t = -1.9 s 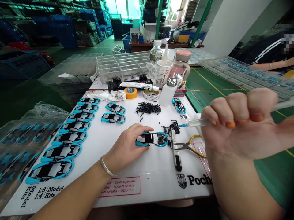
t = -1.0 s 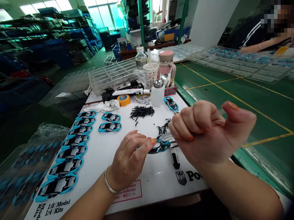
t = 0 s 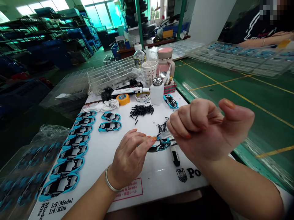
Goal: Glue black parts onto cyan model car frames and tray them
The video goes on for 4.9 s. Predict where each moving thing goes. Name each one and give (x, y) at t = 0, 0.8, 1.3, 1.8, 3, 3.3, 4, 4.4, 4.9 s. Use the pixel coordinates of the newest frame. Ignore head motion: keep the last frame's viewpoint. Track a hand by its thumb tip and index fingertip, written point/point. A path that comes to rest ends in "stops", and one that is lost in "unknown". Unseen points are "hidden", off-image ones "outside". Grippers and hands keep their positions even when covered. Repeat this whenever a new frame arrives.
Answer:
cyan model car frame: (157, 144) (157, 144) (156, 144) (156, 144) (109, 119) (112, 120) (107, 125) (121, 133) (131, 134)
glue syringe with blue tip: (192, 123) (194, 123) (194, 123) (194, 124) (211, 94) (208, 93) stops
small black plastic part: hidden hidden hidden hidden hidden hidden hidden (133, 114) (133, 125)
left hand: (147, 147)/(155, 142) (146, 147)/(153, 140) (146, 146)/(153, 140) (146, 146)/(153, 141) (117, 129)/(96, 109) (114, 131)/(94, 110) (110, 130)/(86, 111) (116, 135)/(115, 125) (123, 136)/(128, 128)
right hand: (234, 99)/(211, 129) (231, 97)/(213, 128) (231, 98)/(212, 129) (232, 98)/(214, 128) (205, 77)/(213, 87) unknown

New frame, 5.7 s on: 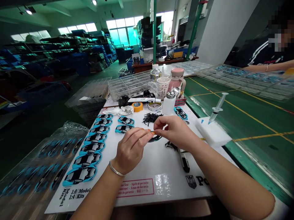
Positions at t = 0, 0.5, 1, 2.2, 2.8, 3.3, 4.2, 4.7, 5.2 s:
cyan model car frame: (153, 137) (157, 139) (158, 139) (154, 140) (155, 138) (148, 132) (143, 130) (155, 160) (155, 160)
left hand: (145, 139)/(153, 134) (146, 141)/(154, 139) (147, 140)/(155, 139) (144, 140)/(152, 135) (144, 140)/(151, 136) (144, 138)/(138, 124) (143, 133)/(133, 121) (154, 176)/(160, 148) (152, 172)/(158, 151)
right hand: (155, 132)/(154, 131) (155, 136)/(157, 135) (157, 136)/(158, 135) (153, 135)/(160, 134) (155, 130)/(159, 132) (170, 124)/(166, 126) (168, 133)/(165, 136) (151, 133)/(150, 132) (146, 145)/(143, 146)

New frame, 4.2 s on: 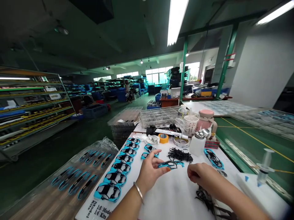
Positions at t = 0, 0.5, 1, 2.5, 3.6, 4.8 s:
cyan model car frame: (170, 165) (183, 205) (184, 204) (175, 169) (169, 167) (170, 166)
small black plastic part: hidden (178, 168) hidden (184, 159) (173, 163) (173, 164)
left hand: (171, 168)/(161, 152) outside/(188, 194) (182, 215)/(187, 195) (173, 173)/(169, 160) (174, 172)/(165, 157) (172, 168)/(163, 155)
right hand: (197, 178)/(193, 181) (179, 170)/(178, 169) (174, 182)/(171, 182) (187, 160)/(184, 160) (178, 169)/(175, 171) (178, 168)/(173, 166)

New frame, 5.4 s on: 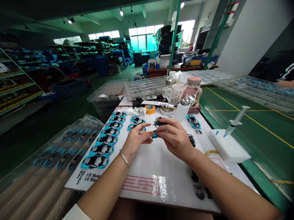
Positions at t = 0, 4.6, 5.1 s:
cyan model car frame: (155, 134) (152, 142) (151, 140)
right hand: (163, 133)/(156, 137) (154, 136)/(155, 139) (159, 136)/(155, 135)

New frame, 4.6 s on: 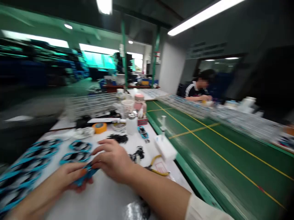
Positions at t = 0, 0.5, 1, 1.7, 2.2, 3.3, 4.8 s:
cyan model car frame: (86, 173) (93, 169) (100, 162) (96, 166) (92, 167) (94, 166) hidden
right hand: (90, 164)/(93, 166) (96, 161)/(89, 163) (95, 166)/(86, 167) (93, 167)/(85, 173) (92, 167)/(84, 172) (97, 163)/(87, 172) unknown

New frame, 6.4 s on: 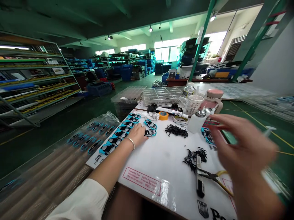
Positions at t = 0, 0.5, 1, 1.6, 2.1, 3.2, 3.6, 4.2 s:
glue syringe with blue tip: (266, 133) hidden hidden (191, 125) (231, 148) (224, 168) (222, 168) (219, 168)
cyan model car frame: (148, 132) (169, 140) (174, 147) (176, 162) stops
left hand: (147, 138)/(147, 133) (170, 137)/(175, 143) (173, 149)/(174, 152) (176, 165)/(178, 164) (178, 169)/(177, 165) stops

